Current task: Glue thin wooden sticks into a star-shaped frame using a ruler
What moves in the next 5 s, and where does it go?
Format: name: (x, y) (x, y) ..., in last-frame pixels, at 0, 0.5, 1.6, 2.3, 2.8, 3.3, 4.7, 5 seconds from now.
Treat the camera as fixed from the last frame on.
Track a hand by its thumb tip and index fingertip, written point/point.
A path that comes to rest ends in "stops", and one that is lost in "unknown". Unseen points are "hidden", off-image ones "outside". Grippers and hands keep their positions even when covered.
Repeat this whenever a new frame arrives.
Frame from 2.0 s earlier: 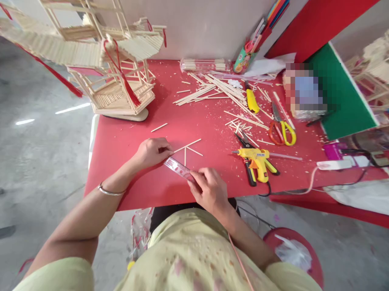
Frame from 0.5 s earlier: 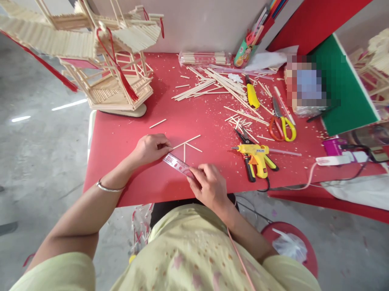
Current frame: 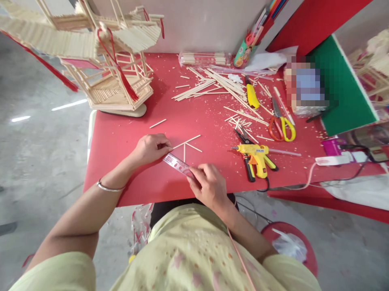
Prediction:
clear plastic ruler: (183, 168) (183, 168) (183, 168) (184, 174) (193, 167) stops
left hand: (170, 148)/(170, 150) (170, 148)/(169, 150) (170, 148)/(170, 150) (170, 146)/(171, 148) (167, 141)/(171, 141) stops
right hand: (190, 176)/(190, 169) (190, 177)/(189, 169) (189, 177)/(190, 169) (193, 180)/(190, 173) (201, 172)/(197, 166) (203, 170)/(198, 164) stops

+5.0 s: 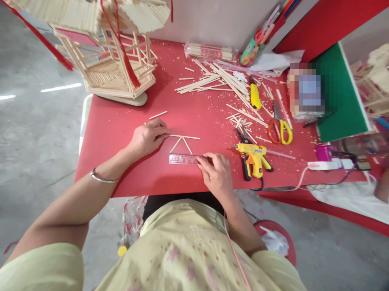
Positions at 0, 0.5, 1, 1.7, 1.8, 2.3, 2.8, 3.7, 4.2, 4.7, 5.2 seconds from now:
clear plastic ruler: (193, 160) (193, 160) (193, 160) (193, 160) (193, 160) (194, 160) (194, 160) (201, 159) (203, 154) stops
left hand: (167, 134)/(170, 135) (167, 134)/(170, 135) (167, 134)/(170, 135) (167, 134)/(169, 135) (167, 134)/(170, 135) (166, 134)/(170, 135) (167, 134)/(169, 135) (159, 131)/(168, 130) stops
right hand: (202, 164)/(196, 158) (202, 164)/(197, 158) (203, 164)/(197, 158) (203, 164)/(197, 157) (203, 164)/(197, 158) (203, 165)/(196, 158) (203, 164)/(197, 157) (211, 163)/(199, 156) (213, 159)/(202, 152) stops

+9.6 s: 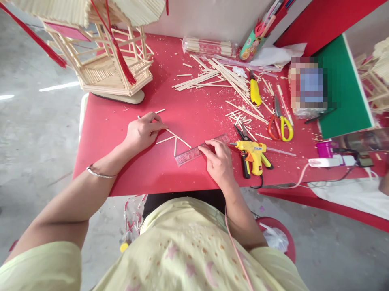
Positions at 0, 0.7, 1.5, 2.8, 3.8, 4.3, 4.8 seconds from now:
clear plastic ruler: (202, 150) (202, 150) (201, 150) (202, 150) (202, 149) (200, 160) (197, 157)
left hand: (159, 127)/(166, 127) (158, 127)/(166, 127) (158, 129)/(166, 128) (158, 129)/(166, 128) (158, 128)/(167, 128) (163, 131)/(167, 130) (164, 135)/(164, 137)
right hand: (211, 154)/(198, 147) (211, 154)/(198, 147) (194, 167)/(191, 154) (196, 165)/(192, 154) (197, 163)/(193, 153) (193, 175)/(192, 166) (187, 167)/(189, 161)

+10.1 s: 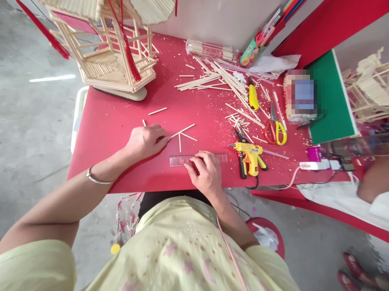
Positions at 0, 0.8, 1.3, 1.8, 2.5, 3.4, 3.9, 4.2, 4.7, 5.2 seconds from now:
clear plastic ruler: (198, 159) (196, 164) (195, 164) (196, 164) (196, 163) (194, 163) (195, 163) (195, 161) (196, 168) (196, 170)
short wooden stick: (144, 124) (150, 125) (151, 125) (152, 124) (152, 125) (152, 124) (152, 125) (152, 125) hidden hidden
left hand: (168, 137)/(162, 141) (165, 145)/(166, 147) (165, 145)/(166, 148) (165, 145)/(166, 148) (165, 145)/(166, 148) (165, 145)/(167, 148) (165, 146)/(166, 148) (166, 145)/(166, 148) (164, 134)/(177, 133) (171, 136)/(165, 139)
right hand: (187, 164)/(190, 161) (182, 166)/(186, 164) (183, 164)/(185, 163) (182, 164)/(181, 162) (182, 164)/(181, 162) (184, 166)/(183, 162) (206, 169)/(205, 162) (207, 167)/(204, 161) (211, 172)/(206, 167) (208, 174)/(207, 167)

